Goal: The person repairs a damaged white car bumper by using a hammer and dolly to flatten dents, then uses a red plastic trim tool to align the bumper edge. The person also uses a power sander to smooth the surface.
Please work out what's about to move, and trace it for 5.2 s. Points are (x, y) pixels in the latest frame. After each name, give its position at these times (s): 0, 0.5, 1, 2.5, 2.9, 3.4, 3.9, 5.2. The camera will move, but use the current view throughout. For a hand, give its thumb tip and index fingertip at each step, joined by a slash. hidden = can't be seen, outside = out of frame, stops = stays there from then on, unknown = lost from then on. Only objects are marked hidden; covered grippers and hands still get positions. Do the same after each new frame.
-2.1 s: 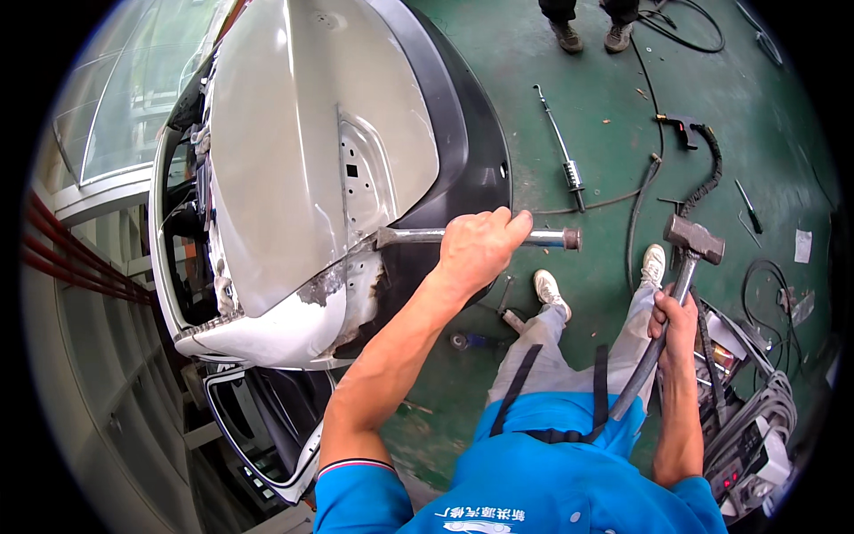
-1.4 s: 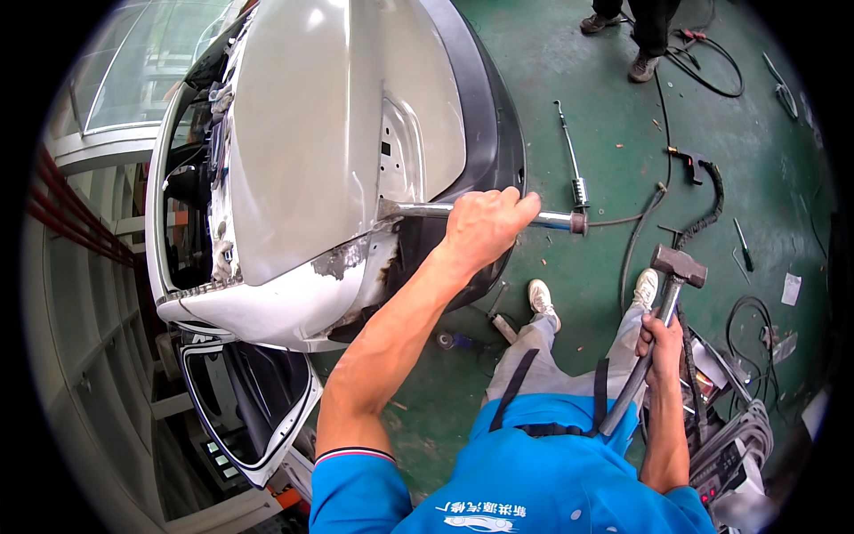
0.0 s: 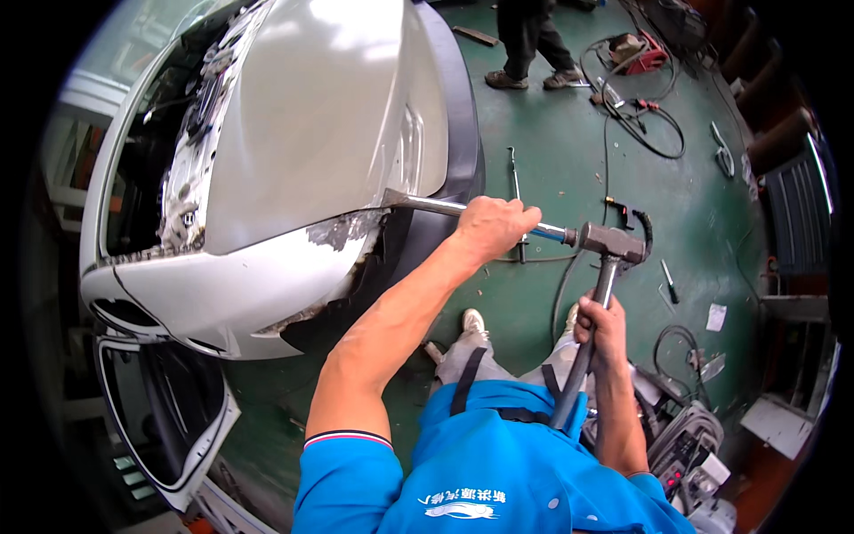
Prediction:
long steel chisel: (480, 215) (482, 218) (480, 216) (482, 204) (485, 201) (486, 201) (487, 203) (491, 197)
metal-handled sledge hammer: (592, 327) (741, 376) (725, 374) (621, 339) (630, 331) (624, 329) (626, 326) (715, 301)
left hand: (519, 220)/(519, 219) (512, 218)/(515, 217) (513, 215)/(514, 216) (507, 201)/(511, 201) (508, 198)/(515, 194) (510, 196)/(518, 190) (511, 199)/(520, 190) (508, 192)/(520, 182)
right hand: (586, 298)/(591, 299) (774, 365)/(764, 379) (757, 349)/(750, 358) (618, 317)/(622, 321) (627, 310)/(631, 314) (619, 310)/(623, 312) (619, 303)/(624, 305) (729, 279)/(720, 277)

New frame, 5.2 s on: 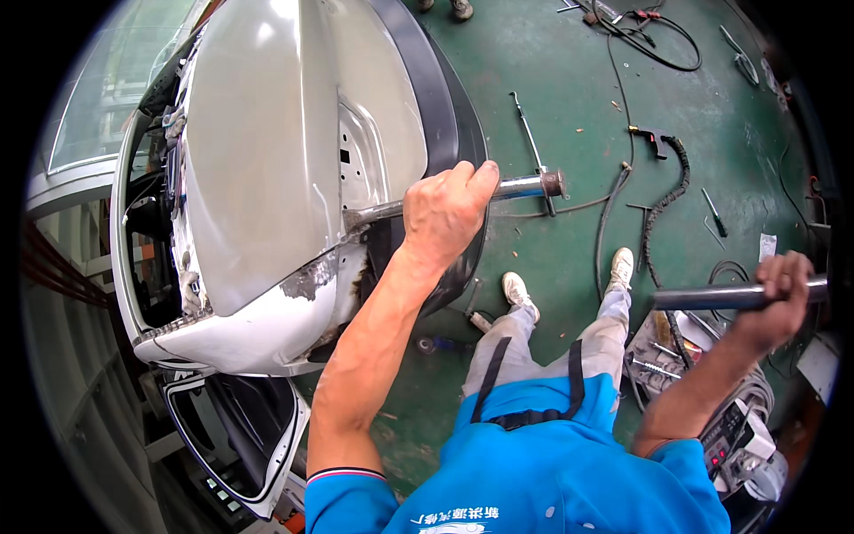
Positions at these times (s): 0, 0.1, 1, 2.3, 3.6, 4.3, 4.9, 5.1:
long steel chisel: (455, 199) (453, 201) (451, 205) (447, 208) (445, 199) (444, 196) (454, 212) (496, 253)
metal-handled sledge hammer: (761, 295) (657, 274) (655, 288) (673, 281) (670, 275) (742, 252) (613, 273) (645, 274)
left hand: (475, 184)/(486, 171) (481, 190)/(490, 178) (480, 192)/(485, 179) (475, 195)/(485, 180) (479, 187)/(486, 174) (474, 186)/(481, 171) (485, 201)/(491, 190) (520, 251)/(522, 243)
right hand: (779, 265)/(768, 262) (688, 267)/(679, 266) (643, 267)/(651, 271) (659, 261)/(666, 266) (657, 248)/(663, 251) (737, 221)/(735, 218) (585, 265)/(599, 261) (624, 266)/(634, 263)

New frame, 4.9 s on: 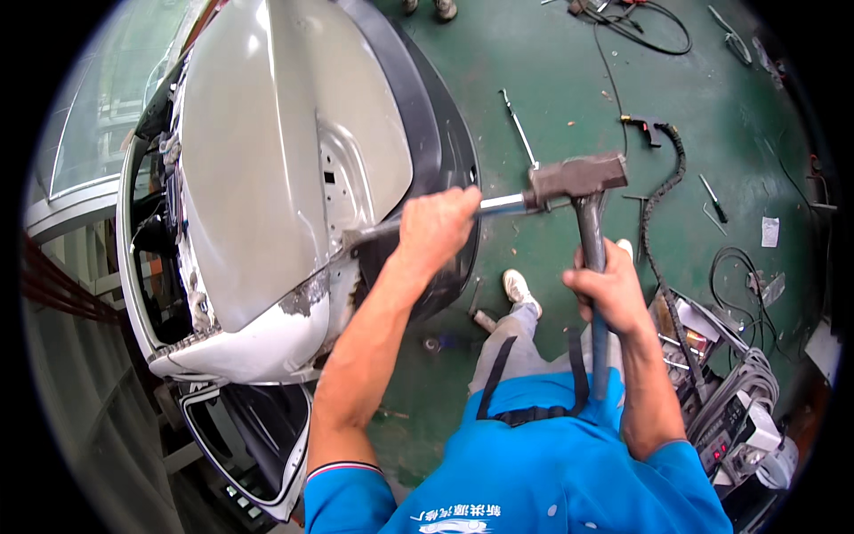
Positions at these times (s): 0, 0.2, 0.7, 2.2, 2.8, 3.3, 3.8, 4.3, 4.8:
long steel chisel: (440, 218) (481, 256) (485, 324) (537, 291) (528, 253) stops
metal-handled sledge hammer: (595, 272) (632, 269) (636, 352) (583, 301) (569, 267) (546, 263) stops
left hand: (466, 208)/(469, 197) (504, 253)/(505, 246) (509, 321)/(503, 308) (552, 299)/(552, 297) (539, 275)/(539, 269) (305, 303)/(283, 288) (292, 263)/(262, 244) (290, 263)/(262, 251) (217, 247)/(194, 259)
right hand: (563, 268)/(578, 262) (605, 266)/(616, 262) (609, 323)/(615, 328) (572, 303)/(574, 304) (562, 286)/(570, 279) (521, 264)/(525, 262) (280, 201)/(264, 185) (292, 145)/(281, 123) (279, 166)/(263, 155)

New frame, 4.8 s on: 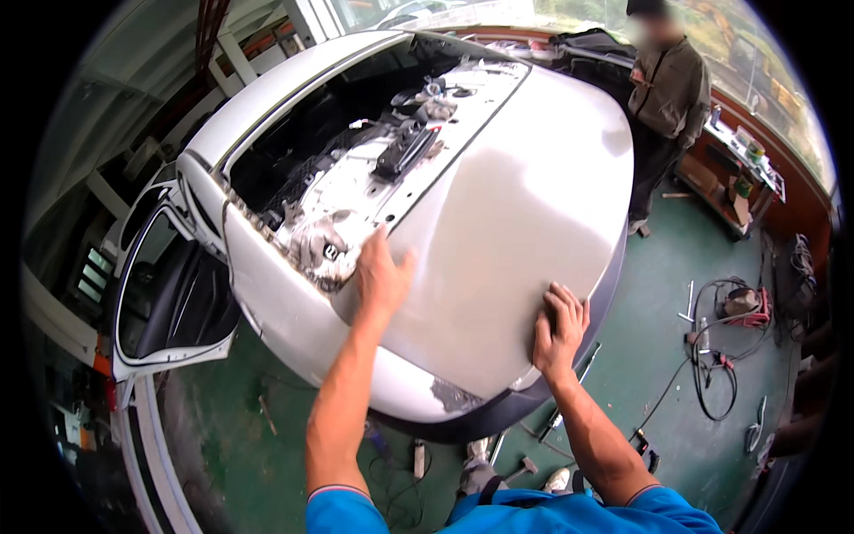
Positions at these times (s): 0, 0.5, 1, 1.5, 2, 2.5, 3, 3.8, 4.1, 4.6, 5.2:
red tail light assembly: (406, 151) (404, 149) (569, 378) (622, 482) (564, 426) (549, 411) (552, 381) (538, 359) (536, 359) (539, 359) (543, 356)
left hand: (412, 258)/(381, 229) (382, 175)/(381, 157) (490, 406)/(498, 375) (583, 507)/(581, 481) (535, 445)/(524, 426) (516, 430)/(502, 413) (517, 406)/(505, 391) (500, 395)/(488, 390) stops
right hand: (543, 316)/(546, 296) (546, 325)/(546, 311) (640, 328)/(608, 331) (595, 440)/(583, 443) (552, 371)/(547, 377) (534, 347)/(535, 346) (606, 318)/(581, 327) (560, 326)/(558, 311) (556, 330)/(561, 308) (558, 334)/(558, 311) (564, 330)/(562, 307)

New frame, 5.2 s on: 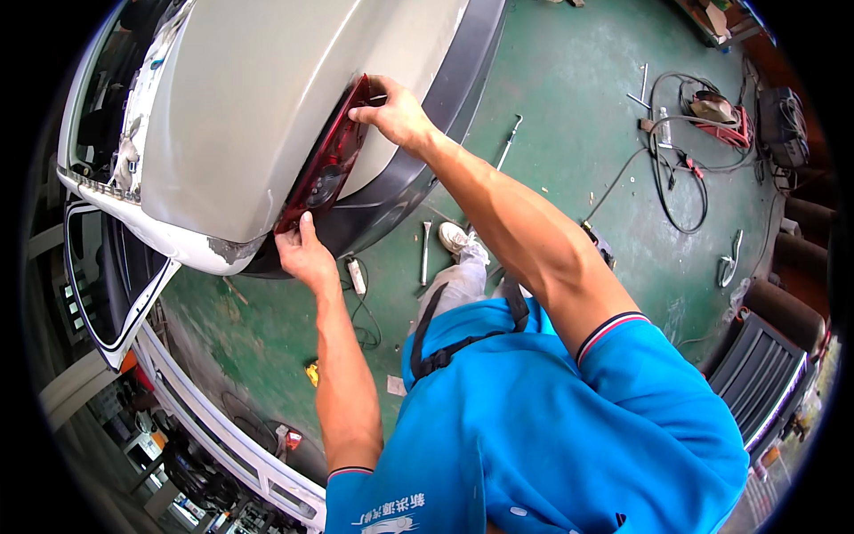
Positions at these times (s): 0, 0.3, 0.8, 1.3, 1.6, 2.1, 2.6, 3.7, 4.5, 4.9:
left hand: (303, 213)/(292, 209) (301, 209)/(290, 207) (301, 208)/(292, 206) (307, 199)/(297, 195) (310, 195)/(303, 193) (309, 185)/(297, 184) (311, 182)/(290, 195) (332, 147)/(337, 167) (326, 141)/(336, 162) (317, 168)/(324, 184)
right hand: (353, 115)/(362, 84) (348, 115)/(364, 81) (332, 153)/(368, 88) (329, 165)/(362, 109) (332, 162)/(360, 134) (324, 172)/(357, 140) (329, 160)/(356, 139) (346, 118)/(363, 112) (340, 126)/(354, 123) (328, 134)/(339, 130)

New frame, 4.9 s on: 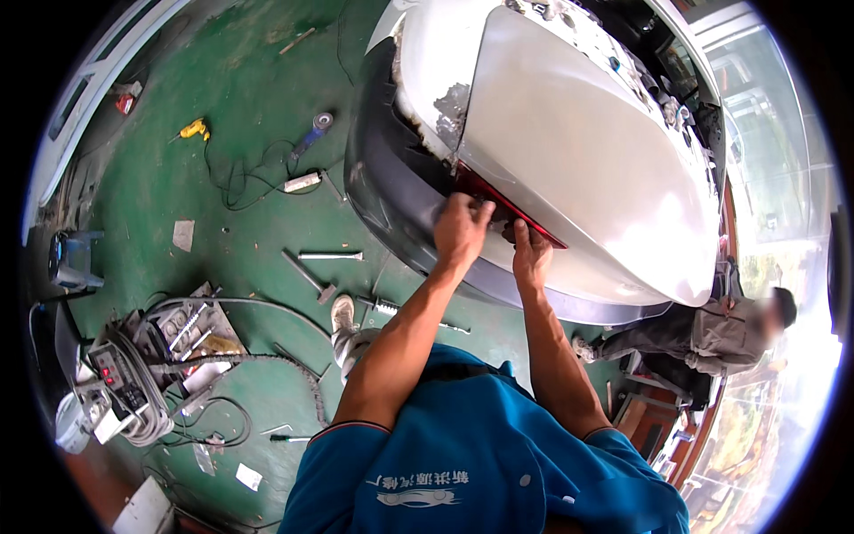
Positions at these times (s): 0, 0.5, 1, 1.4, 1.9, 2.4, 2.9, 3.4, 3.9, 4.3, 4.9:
left hand: (492, 203)/(468, 202) (489, 198)/(459, 166) (490, 195)/(464, 168) (488, 196)/(463, 168) (490, 195)/(464, 177) (519, 222)/(496, 219) (516, 221)/(496, 222) (508, 218)/(485, 220) (493, 232)/(475, 227) (490, 210)/(464, 204) (517, 213)/(460, 205)
right hand: (521, 219)/(514, 221) (515, 222)/(513, 225) (547, 240)/(548, 245) (547, 240)/(548, 245) (550, 239)/(550, 247) (549, 235)/(549, 241) (528, 256)/(523, 262) (529, 236)/(523, 246) (538, 229)/(529, 243) (544, 231)/(537, 239) (543, 231)/(535, 239)

